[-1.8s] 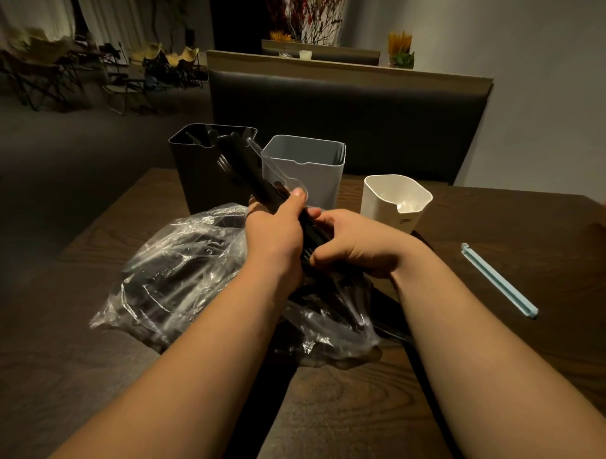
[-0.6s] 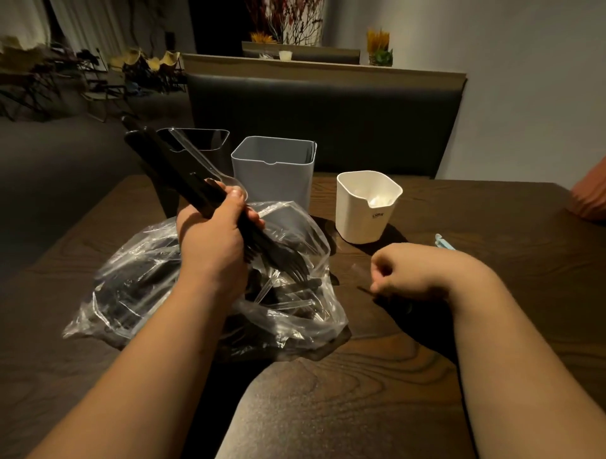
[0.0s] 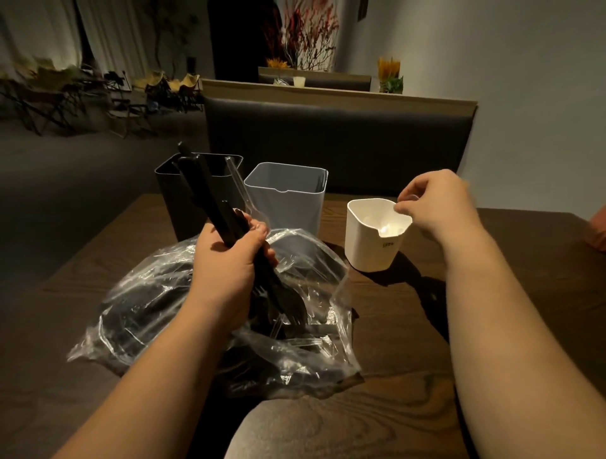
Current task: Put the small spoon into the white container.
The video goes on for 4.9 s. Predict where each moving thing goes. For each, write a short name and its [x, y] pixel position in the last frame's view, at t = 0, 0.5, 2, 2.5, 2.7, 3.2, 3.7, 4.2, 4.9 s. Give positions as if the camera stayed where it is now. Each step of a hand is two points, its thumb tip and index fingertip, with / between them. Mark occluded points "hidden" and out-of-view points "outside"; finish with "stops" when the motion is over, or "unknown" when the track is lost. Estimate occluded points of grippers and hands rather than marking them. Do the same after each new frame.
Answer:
bunch of black plastic cutlery: [241, 241] [244, 243] [242, 246] [246, 244] [242, 242] [241, 239] [240, 240] [224, 238] [198, 234]
small clear plastic spoon: [243, 193] [245, 193] [244, 195] [250, 197] [249, 197] [416, 201] [394, 217] hidden hidden
left hand: [265, 225]/[256, 221] [269, 227]/[258, 222] [273, 227]/[264, 223] [273, 228]/[261, 222] [271, 225]/[261, 221] [266, 222]/[260, 222] [266, 222]/[259, 223] [246, 215]/[240, 219] [210, 202]/[212, 208]
right hand: [396, 201]/[397, 196] [382, 203]/[386, 204] [260, 241]/[265, 228] [292, 207]/[288, 207] [270, 226]/[267, 226] [430, 181]/[431, 173] [393, 205]/[389, 202] [362, 188]/[356, 186] [325, 243]/[312, 236]

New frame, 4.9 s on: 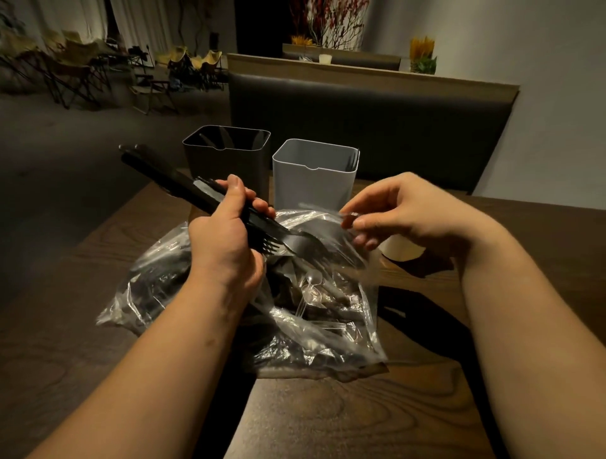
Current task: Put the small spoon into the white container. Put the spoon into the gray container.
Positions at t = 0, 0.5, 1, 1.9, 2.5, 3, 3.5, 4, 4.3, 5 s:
bunch of black plastic cutlery: [227, 206] [292, 218] [284, 222] [243, 211] [298, 224] [303, 224] [316, 220] [342, 230] [344, 226] [335, 218]
small clear plastic spoon: [329, 213] [449, 190] hidden hidden hidden hidden hidden hidden hidden hidden
small clear plastic spoon: hidden hidden hidden hidden hidden hidden hidden [361, 173] [366, 168] [344, 147]
left hand: [240, 175]/[242, 181] [319, 208]/[318, 202] [312, 210]/[315, 190] [256, 179]/[254, 179] [331, 220]/[320, 210] [325, 218]/[314, 211] [334, 229]/[331, 204] [355, 253]/[343, 212] [362, 263]/[347, 209] [340, 234]/[335, 213]
right hand: [356, 224]/[342, 217] [463, 167]/[459, 166] [425, 204]/[427, 203] [326, 212]/[301, 234] [301, 288]/[302, 271] [350, 227]/[346, 225] [276, 218]/[282, 199] [327, 197]/[309, 198] [328, 194]/[315, 196] [353, 115]/[343, 123]

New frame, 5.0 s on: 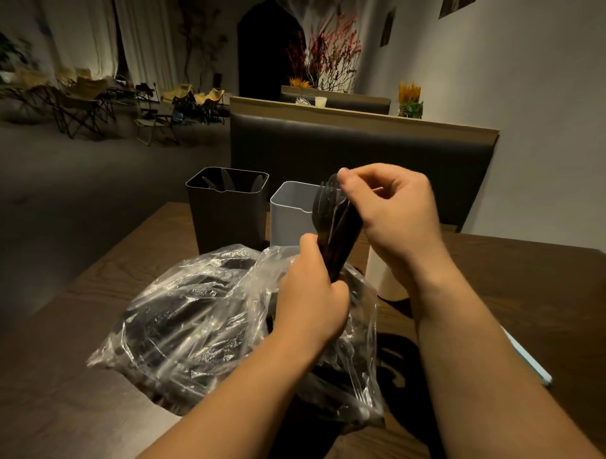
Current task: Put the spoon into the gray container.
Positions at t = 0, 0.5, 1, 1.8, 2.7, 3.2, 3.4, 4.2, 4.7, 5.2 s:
bunch of black plastic cutlery: [329, 260] [317, 252] [315, 263] [278, 259] [256, 261] [252, 264] [253, 264] [254, 260] [251, 258] [257, 261]
small clear plastic spoon: [336, 197] [433, 218] hidden hidden hidden hidden hidden hidden hidden hidden
black plastic fork: hidden hidden hidden hidden [291, 245] [303, 236] [332, 189] [337, 205] hidden hidden
black plastic fork: hidden hidden hidden hidden [257, 233] [255, 234] [258, 235] [266, 233] [266, 228] [358, 169]
left hand: [333, 276]/[328, 256] [336, 252]/[334, 243] [338, 259]/[337, 250] [301, 248]/[308, 239] [290, 244]/[299, 239] [284, 242]/[290, 240] [283, 242]/[292, 239] [285, 244]/[295, 239] [279, 239]/[291, 228] [288, 241]/[292, 240]
right hand: [344, 171]/[336, 177] [443, 199]/[443, 197] [405, 235]/[405, 237] [314, 280]/[319, 272] [330, 232]/[323, 232] [345, 228]/[347, 220] [376, 193]/[383, 182] [335, 193]/[332, 187] [309, 230]/[314, 235] [418, 142]/[419, 145]

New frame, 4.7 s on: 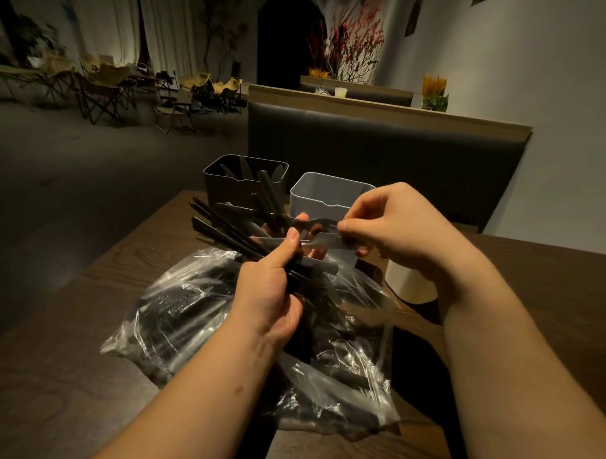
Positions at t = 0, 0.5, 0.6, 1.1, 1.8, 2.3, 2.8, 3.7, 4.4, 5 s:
bunch of black plastic cutlery: [270, 251] [276, 254] [277, 255] [274, 254] [270, 252] [263, 243] [260, 245] [292, 267] [291, 271] [288, 266]
black plastic fork: [287, 221] [389, 161] [402, 183] [366, 199] hidden hidden hidden hidden hidden hidden
black plastic knife: [308, 243] [307, 247] [308, 247] [312, 248] [291, 232] [323, 155] [272, 155] [264, 168] stops
black plastic fork: hidden hidden hidden hidden hidden hidden hidden [294, 230] [395, 171] hidden
left hand: [300, 233]/[312, 222] [310, 235]/[313, 234] [309, 234]/[314, 236] [310, 235]/[309, 230] [308, 226]/[312, 234] [280, 217]/[286, 242] [290, 234]/[289, 246] [324, 272]/[330, 268] [324, 270]/[331, 260] [320, 266]/[319, 253]
right hand: [333, 224]/[338, 230] [460, 132]/[460, 136] [449, 135]/[456, 138] [376, 194]/[373, 187] [348, 215]/[341, 211] [389, 141]/[387, 131] [274, 119]/[279, 94] [283, 203]/[278, 203] [430, 133]/[437, 119] [350, 201]/[329, 140]

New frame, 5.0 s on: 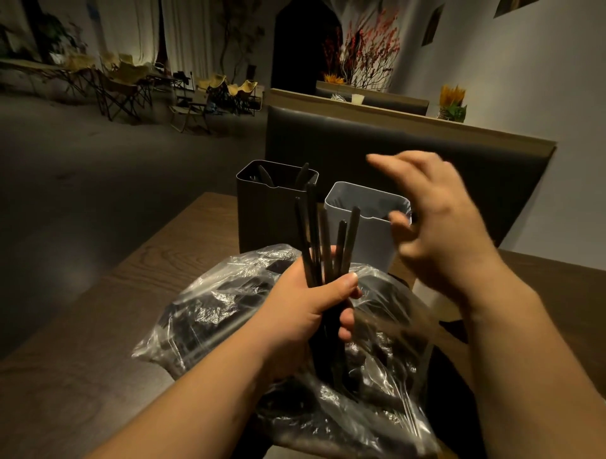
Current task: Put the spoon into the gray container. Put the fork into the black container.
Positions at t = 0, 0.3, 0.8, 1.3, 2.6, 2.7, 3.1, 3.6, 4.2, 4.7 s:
bunch of black plastic cutlery: [327, 279] [335, 297] [375, 294] [369, 276] [326, 256] [333, 258] [323, 253] [321, 253] [323, 252] [261, 237]
black plastic knife: hidden hidden hidden hidden hidden hidden [342, 224] [343, 227] [359, 241] [373, 136]
left hand: [362, 281]/[358, 268] [378, 326]/[357, 251] [352, 260]/[379, 261] [388, 298]/[390, 284] [339, 263]/[354, 260] [344, 264]/[360, 266] [342, 259]/[351, 259] [336, 258]/[341, 267] [339, 255]/[342, 264] [281, 238]/[286, 246]
right hand: [390, 215]/[375, 153] [346, 290]/[326, 250] [391, 258]/[404, 268] [339, 327]/[325, 317] [360, 322]/[384, 319] [382, 272]/[384, 283] [349, 208]/[341, 203] [362, 211]/[356, 205] [360, 208]/[359, 198] [408, 104]/[426, 93]

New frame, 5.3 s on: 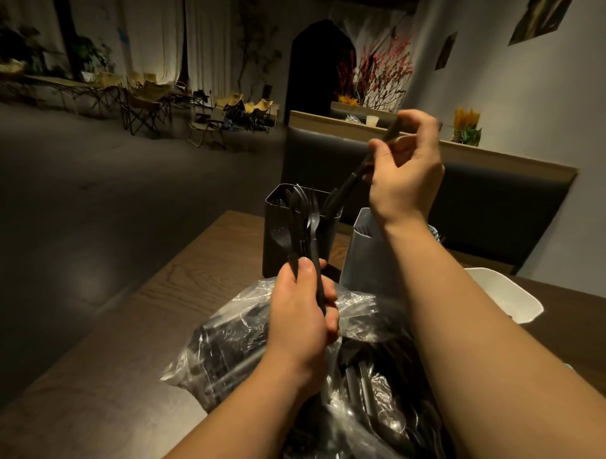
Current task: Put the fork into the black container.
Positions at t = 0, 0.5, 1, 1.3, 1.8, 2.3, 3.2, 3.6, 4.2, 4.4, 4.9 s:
bunch of black plastic cutlery: [306, 256] [299, 256] [346, 263] [370, 272] [374, 283] [373, 296] [378, 293] [394, 286] [396, 276] [401, 274] [470, 215]
black plastic knife: [363, 168] [339, 191] hidden hidden hidden hidden hidden hidden hidden hidden hidden
left hand: [302, 257]/[324, 264] [303, 255]/[319, 259] [353, 268]/[362, 292] [378, 288]/[391, 302] [377, 294]/[386, 308] [377, 300]/[404, 323] [397, 313]/[405, 327] [405, 318]/[414, 332] [393, 299]/[402, 338] [395, 303]/[412, 328] [390, 304]/[402, 310]
right hand: [377, 136]/[403, 114] [337, 179]/[347, 160] [365, 207]/[362, 206] [386, 228]/[386, 220] [396, 239]/[393, 209] [381, 243]/[374, 213] [385, 253]/[376, 234] [415, 235]/[405, 202] [412, 234]/[410, 192] [418, 230]/[411, 206] [520, 184]/[537, 162]

